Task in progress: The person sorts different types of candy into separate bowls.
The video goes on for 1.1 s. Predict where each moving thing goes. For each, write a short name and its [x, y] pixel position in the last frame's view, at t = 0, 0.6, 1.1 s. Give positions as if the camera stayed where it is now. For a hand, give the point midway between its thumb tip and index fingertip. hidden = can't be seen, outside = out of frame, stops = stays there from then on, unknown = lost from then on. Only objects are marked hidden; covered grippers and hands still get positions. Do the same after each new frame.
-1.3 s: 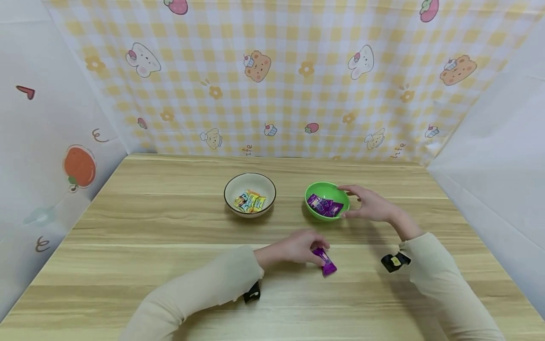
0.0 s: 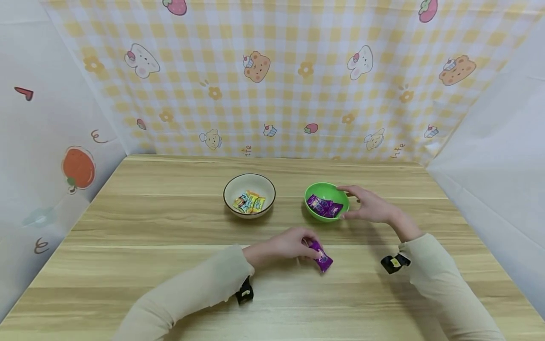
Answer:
purple wrapped candy: [320, 256] [316, 201] [322, 191]
left hand: [319, 255] [316, 203] [320, 191]

